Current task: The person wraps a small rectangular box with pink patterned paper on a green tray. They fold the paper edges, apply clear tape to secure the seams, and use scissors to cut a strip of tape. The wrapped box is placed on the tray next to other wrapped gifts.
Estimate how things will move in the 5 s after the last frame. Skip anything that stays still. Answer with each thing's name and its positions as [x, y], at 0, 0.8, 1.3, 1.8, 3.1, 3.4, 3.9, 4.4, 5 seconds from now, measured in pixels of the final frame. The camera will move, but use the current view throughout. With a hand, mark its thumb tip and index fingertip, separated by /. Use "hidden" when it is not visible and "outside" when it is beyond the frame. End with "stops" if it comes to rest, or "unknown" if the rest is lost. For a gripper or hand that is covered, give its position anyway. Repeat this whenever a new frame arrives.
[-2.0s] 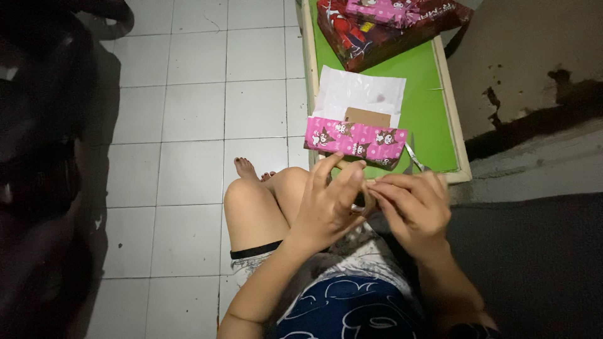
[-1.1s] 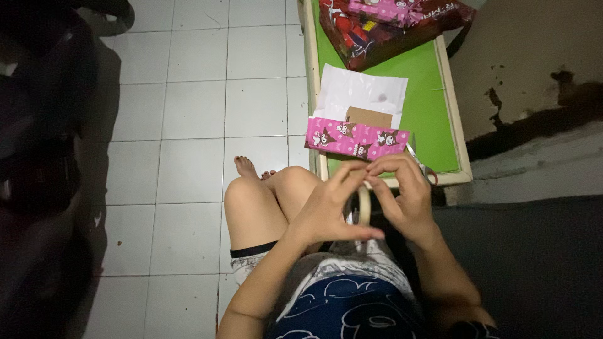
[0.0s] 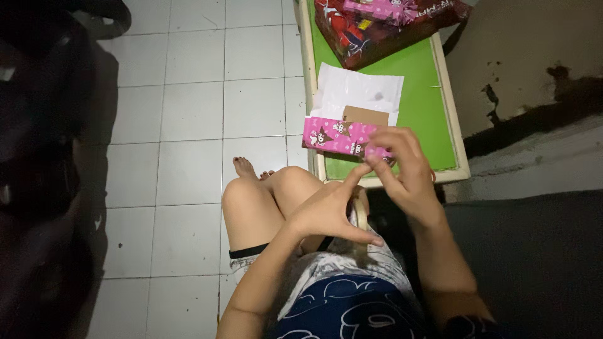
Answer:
roll of clear tape: [360, 218] [362, 208] [352, 202] [349, 204] [350, 199] [350, 186] [359, 179] [351, 191] [353, 208]
scissors: [411, 165] [408, 165] [419, 157] [414, 180] [424, 181] [382, 185] [375, 192] [367, 180] [379, 175]
left hand: [378, 241]/[374, 161] [381, 211]/[364, 147] [373, 215]/[364, 147] [369, 216]/[363, 144] [369, 211]/[356, 138] [361, 185]/[324, 127] [341, 169]/[304, 122] [354, 188]/[305, 129] [358, 193]/[298, 129]
right hand: [369, 156]/[370, 142] [401, 175]/[420, 167] [420, 165]/[432, 155] [449, 207]/[422, 171] [431, 213]/[409, 164] [359, 212]/[367, 179] [359, 209]/[371, 187] [355, 204]/[363, 182] [356, 207]/[364, 183]

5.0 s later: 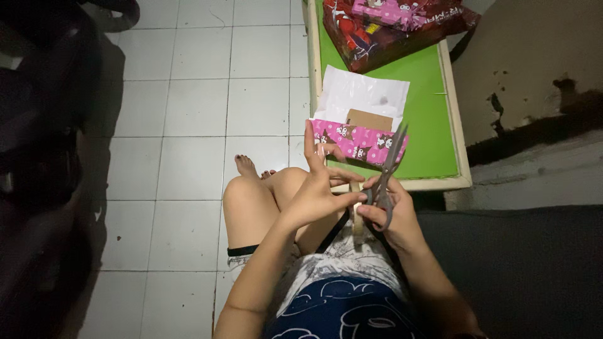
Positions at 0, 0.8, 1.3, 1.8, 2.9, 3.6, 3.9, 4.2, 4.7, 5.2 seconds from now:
roll of clear tape: [356, 209] [349, 195] [349, 190] [351, 197] [353, 227] [335, 215] [335, 217] [335, 218] [337, 219] [339, 199]
scissors: [384, 177] [395, 177] [383, 181] [378, 163] [415, 127] [432, 200] [404, 200] [398, 200] [397, 200] [426, 153]
left hand: [363, 194]/[304, 127] [365, 195]/[304, 126] [357, 193]/[307, 129] [358, 201]/[332, 138] [359, 194]/[333, 131] [343, 186]/[317, 117] [345, 189]/[318, 115] [346, 189]/[321, 116] [349, 190]/[326, 115] [339, 170]/[301, 113]
right hand: [360, 208]/[368, 184] [365, 210]/[374, 187] [357, 212]/[364, 190] [357, 166]/[378, 150] [369, 149]/[391, 130] [423, 226]/[409, 189] [413, 239]/[403, 203] [407, 236]/[400, 205] [405, 230]/[399, 204] [408, 169]/[424, 157]

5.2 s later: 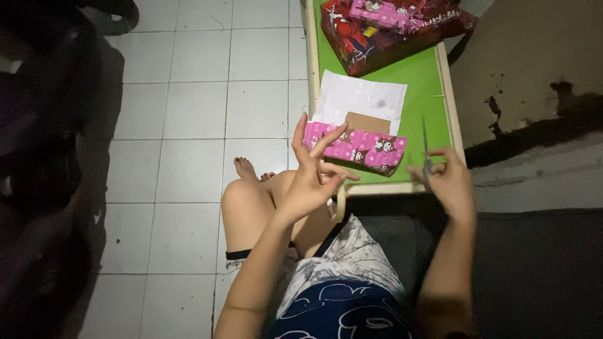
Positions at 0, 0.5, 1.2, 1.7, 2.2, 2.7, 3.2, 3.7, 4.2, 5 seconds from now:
roll of clear tape: [337, 202] [360, 191] [370, 166] [443, 148] [445, 154] stops
scissors: [426, 156] [413, 173] [419, 157] stops
left hand: [338, 172]/[301, 116] [347, 172]/[310, 120] [345, 151]/[310, 108] [361, 146]/[344, 97] [337, 157]/[331, 100] [322, 137]/[312, 89] [350, 150]/[347, 121] [356, 157]/[349, 130] [354, 157]/[333, 123] [361, 164]/[358, 133]
right hand: [408, 172]/[424, 160] [409, 183]/[422, 181] [370, 183]/[364, 179] [423, 150]/[429, 153] [370, 163]/[394, 128] [372, 161]/[384, 124] [372, 158]/[382, 125] [359, 162]/[388, 138] [359, 161]/[387, 140] [416, 140]/[438, 128]

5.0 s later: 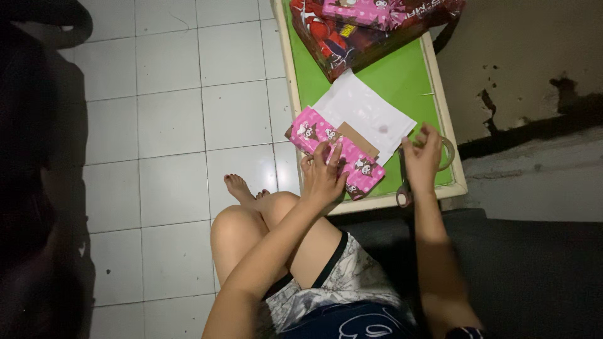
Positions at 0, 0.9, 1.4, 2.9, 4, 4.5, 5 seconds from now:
left hand: [347, 173]/[339, 143] [353, 183]/[343, 144] [355, 182]/[344, 147] [349, 177]/[342, 143] [349, 177]/[355, 147] [345, 174]/[354, 145] [341, 175]/[354, 149]
right hand: [403, 138]/[424, 123] [377, 160]/[380, 148] [387, 145]/[392, 135] [347, 177]/[357, 155] [360, 176]/[363, 150] [396, 147]/[397, 150] [387, 150]/[392, 145]

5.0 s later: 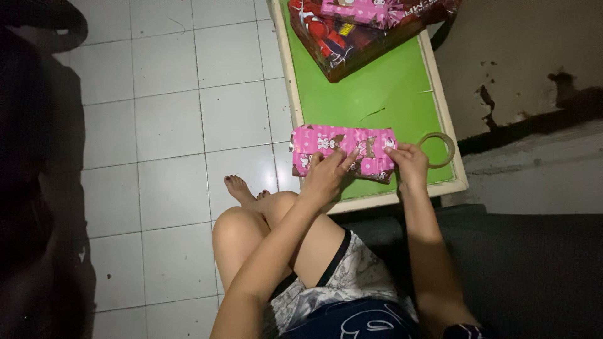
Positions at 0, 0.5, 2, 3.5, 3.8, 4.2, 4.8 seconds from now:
left hand: [342, 175]/[356, 149] [352, 174]/[348, 144] [298, 151]/[258, 135] [318, 152]/[300, 134] [358, 182]/[366, 154] [359, 178]/[366, 150] [351, 176]/[364, 152]
right hand: [388, 149]/[393, 144] [382, 149]/[385, 147] [385, 148]/[386, 144] [386, 150]/[387, 147] [382, 151]/[384, 147] [382, 152]/[383, 147] [363, 176]/[368, 151]

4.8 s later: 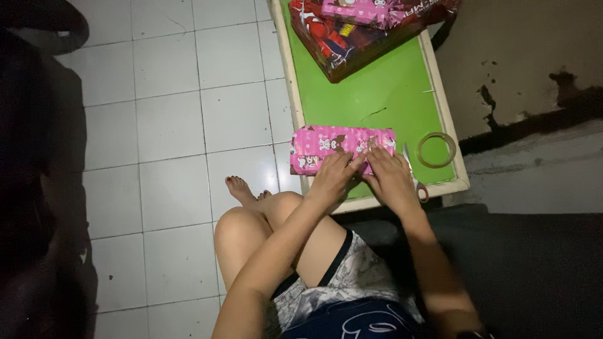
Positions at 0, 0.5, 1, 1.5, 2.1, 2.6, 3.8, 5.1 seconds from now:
left hand: [352, 176]/[364, 152] [354, 175]/[356, 148] [351, 171]/[353, 146] [349, 171]/[340, 142] [353, 174]/[339, 137] [354, 171]/[347, 138] [367, 160]/[350, 129] [355, 164]/[353, 132]
right hand: [363, 176]/[369, 151] [368, 173]/[366, 152] [368, 160]/[366, 146] [350, 164]/[346, 157] [371, 157]/[368, 156] [378, 151]/[391, 130] [377, 157]/[376, 158] [375, 158]/[379, 158]

